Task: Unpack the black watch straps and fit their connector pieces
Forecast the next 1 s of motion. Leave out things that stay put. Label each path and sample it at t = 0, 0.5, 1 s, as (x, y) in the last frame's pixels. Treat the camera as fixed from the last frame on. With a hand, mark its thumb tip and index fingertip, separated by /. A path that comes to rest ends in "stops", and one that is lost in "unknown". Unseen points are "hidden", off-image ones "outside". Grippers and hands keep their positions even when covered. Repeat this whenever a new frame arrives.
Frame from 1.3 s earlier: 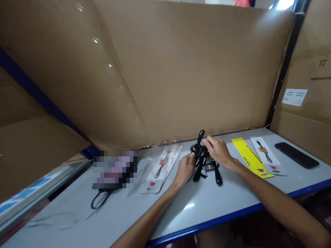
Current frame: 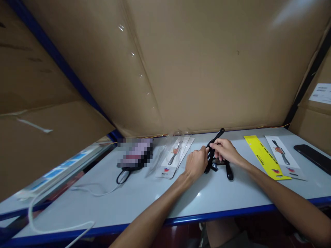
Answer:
right hand: (211, 144)/(212, 150) (212, 145)/(209, 143) (216, 145)/(209, 143)

